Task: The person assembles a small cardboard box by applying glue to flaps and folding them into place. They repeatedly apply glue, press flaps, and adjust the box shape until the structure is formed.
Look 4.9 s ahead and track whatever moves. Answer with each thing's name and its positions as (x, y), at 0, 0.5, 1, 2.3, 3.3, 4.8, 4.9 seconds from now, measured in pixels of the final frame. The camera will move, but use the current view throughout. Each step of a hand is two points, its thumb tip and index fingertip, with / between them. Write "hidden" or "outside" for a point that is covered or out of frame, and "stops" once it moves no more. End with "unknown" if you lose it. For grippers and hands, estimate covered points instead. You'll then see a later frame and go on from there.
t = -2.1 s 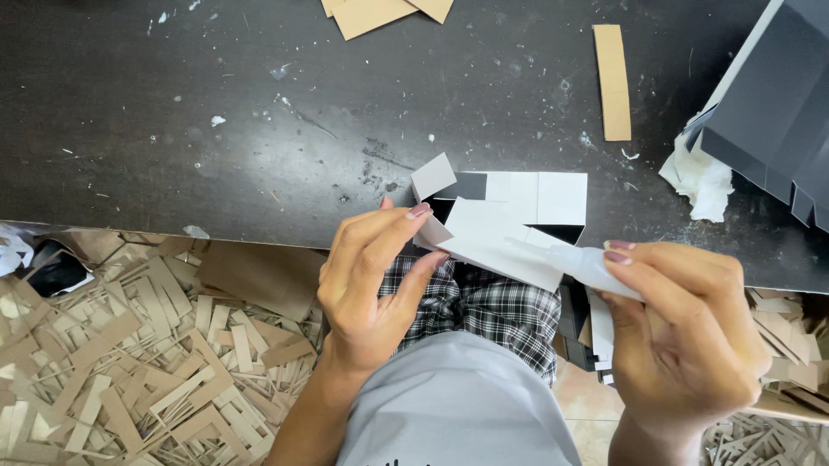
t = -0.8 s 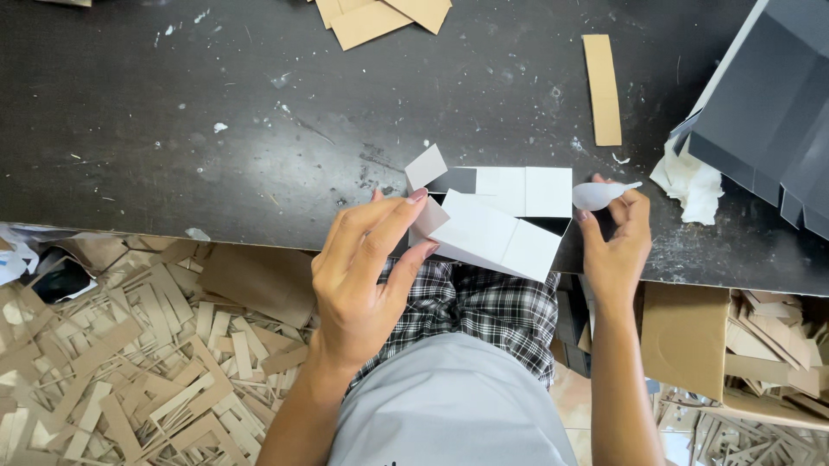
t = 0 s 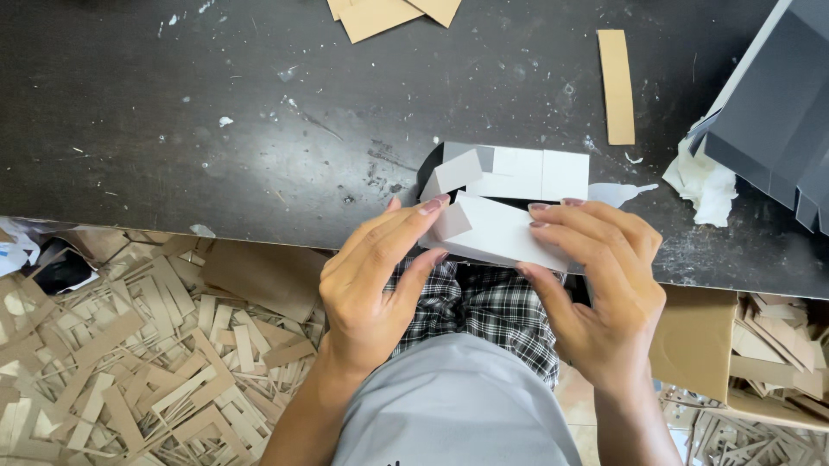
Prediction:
small white and black cardboard box: (505, 207) (502, 189) (504, 188) (505, 196) (524, 215) (518, 210) (514, 213)
left hand: (444, 244)/(429, 213) (435, 242)/(454, 228) (430, 248)/(459, 234) (436, 246)/(468, 235) (488, 274)/(451, 197) (505, 265)/(533, 212) (501, 266)/(525, 208)
right hand: (525, 258)/(538, 234) (522, 241)/(518, 239) (522, 242)/(513, 238) (556, 245)/(490, 242) (564, 273)/(524, 265) (518, 279)/(625, 187) (518, 277)/(625, 184)

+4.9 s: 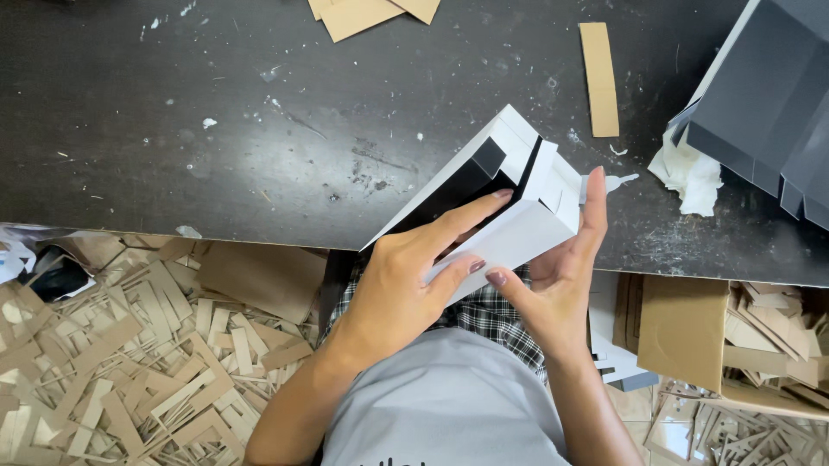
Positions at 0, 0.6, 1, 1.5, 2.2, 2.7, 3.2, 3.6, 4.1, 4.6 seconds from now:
small white and black cardboard box: (490, 203) (500, 197) (510, 196) (492, 201) (515, 193) (512, 194) (516, 193) (519, 197) (493, 210) (491, 205)
left hand: (478, 257)/(498, 198) (488, 247)/(504, 221) (510, 342)/(521, 219) (490, 289)/(491, 210) (452, 275)/(479, 223) (468, 263)/(472, 250) (472, 261)/(471, 252) (470, 265)/(492, 233) (485, 297)/(500, 270) (492, 284)/(483, 279)
right hand: (495, 268)/(600, 172) (501, 260)/(605, 175) (525, 251)/(626, 168) (507, 248)/(600, 166) (515, 245)/(635, 168) (513, 250)/(634, 172) (508, 254)/(637, 178) (522, 256)/(640, 174) (496, 273)/(616, 188) (501, 286)/(607, 189)

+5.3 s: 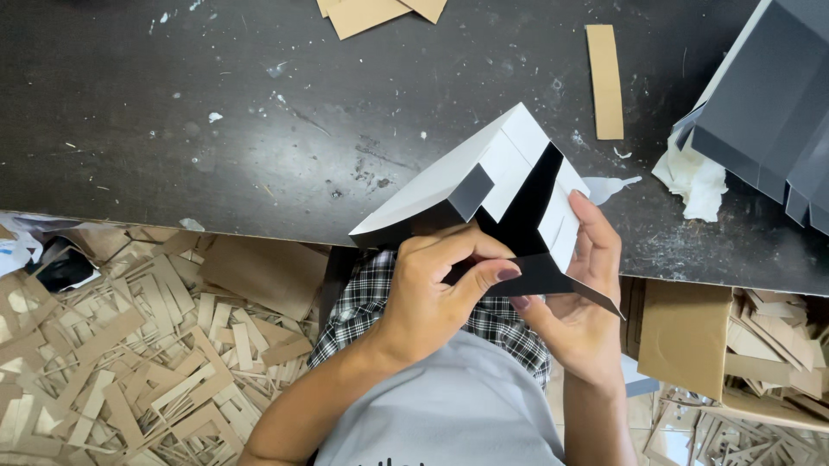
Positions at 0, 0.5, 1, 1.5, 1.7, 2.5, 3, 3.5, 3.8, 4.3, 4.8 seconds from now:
small white and black cardboard box: (492, 207) (500, 201) (525, 199) (516, 198) (499, 201) (500, 213) (506, 225) (509, 232) stops
small translucent glue bottle: (602, 189) (602, 189) (602, 189) (602, 189) (602, 189) (594, 188) (674, 243) (614, 297) (595, 291) (592, 297) (593, 299)
left hand: (515, 259)/(506, 271) (493, 288)/(527, 255) (488, 296)/(495, 274) (524, 331)/(521, 250) (516, 306)/(506, 253) (451, 269)/(478, 275) (470, 322)/(491, 274) (481, 327)/(485, 281) (483, 328)/(487, 282) (479, 325)/(487, 279) (475, 320)/(485, 281)
right hand: (521, 295)/(577, 198) (513, 276)/(595, 189) (528, 274)/(630, 197) (477, 282)/(569, 226) (458, 305)/(547, 228) (575, 198)/(613, 171) (667, 256)/(685, 228) (622, 305)/(642, 286) (610, 289)/(611, 284) (605, 300)/(607, 288) (613, 310)/(608, 295)

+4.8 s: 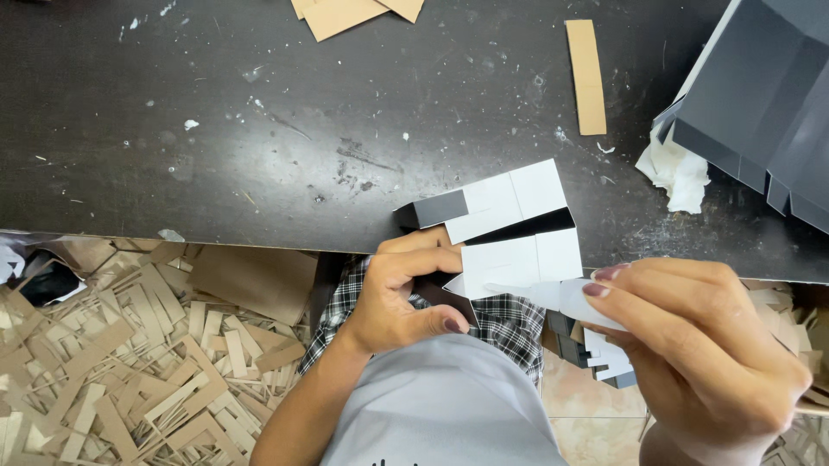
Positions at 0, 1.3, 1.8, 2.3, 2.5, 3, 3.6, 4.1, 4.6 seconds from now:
small translucent glue bottle: (578, 299) (573, 305) (578, 305) (575, 287) (569, 288) (636, 262) (588, 181) stops
left hand: (463, 323)/(473, 282) (462, 316)/(473, 278) (460, 312)/(474, 274) (447, 303)/(472, 269) (447, 304)/(470, 271) (438, 305)/(467, 267) (421, 292)/(445, 250) (423, 289)/(445, 261) (446, 296)/(454, 267)
right hand: (600, 308)/(595, 293) (603, 304)/(587, 301) (610, 302)/(591, 303) (588, 286)/(605, 278) (578, 294)/(590, 278) (644, 282)/(667, 243) (575, 190)/(593, 169) (560, 192)/(585, 175) (502, 304)/(533, 254)

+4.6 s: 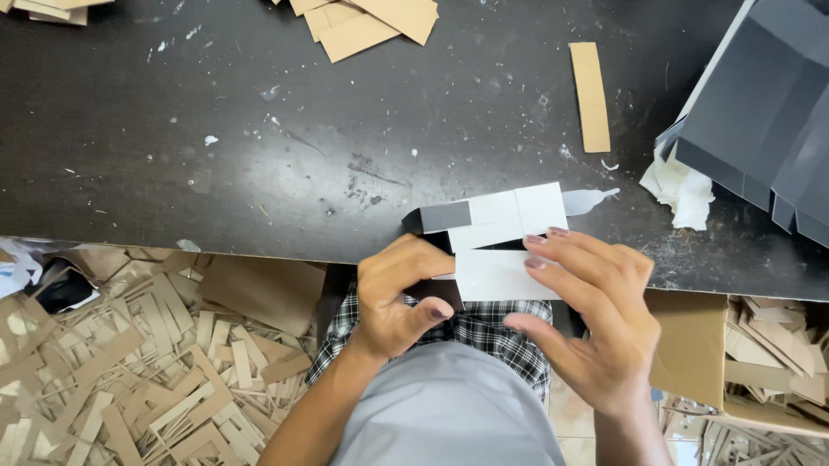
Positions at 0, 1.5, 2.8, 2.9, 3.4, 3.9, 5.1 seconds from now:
small white and black cardboard box: (495, 246) (495, 248) (489, 251) (489, 251) (502, 251) (400, 195) (478, 194)
left hand: (447, 308)/(456, 281) (453, 285)/(453, 280) (447, 292)/(445, 293) (447, 296)/(445, 296) (466, 311)/(441, 252) (369, 221)/(408, 224) (474, 242)/(471, 214)
right hand: (503, 318)/(533, 270) (496, 298)/(494, 284) (489, 306)/(489, 288) (487, 309)/(488, 288) (524, 313)/(553, 291) (533, 276)/(553, 252) (545, 268)/(547, 255)

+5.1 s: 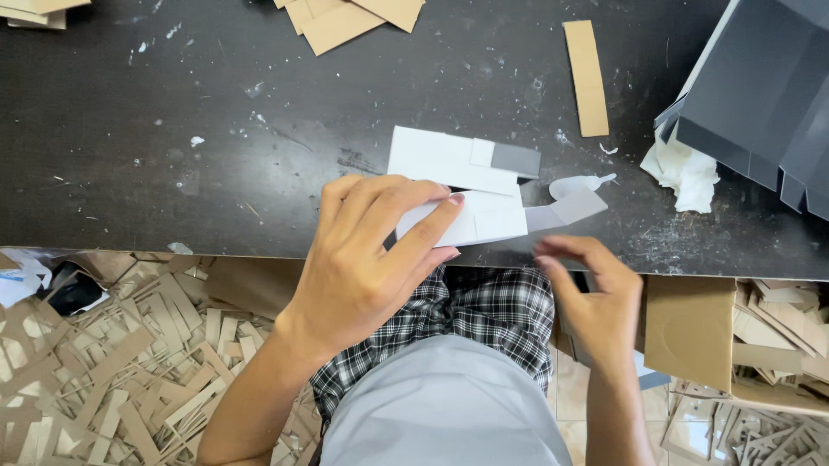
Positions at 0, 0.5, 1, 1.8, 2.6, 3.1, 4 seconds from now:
small white and black cardboard box: (460, 185) (474, 190) (474, 191) (477, 200) stops
small translucent glue bottle: (576, 186) (583, 186) (673, 227) (679, 263) (636, 266) stops
left hand: (459, 234)/(453, 206) (484, 234)/(478, 216) (486, 231)/(482, 218) (488, 241)/(486, 225) stops
right hand: (539, 257)/(541, 242) (572, 201)/(598, 177) (664, 234)/(689, 220) (686, 280)/(708, 254) (668, 260)/(632, 269) (661, 253)/(620, 265) (655, 255)/(625, 267)

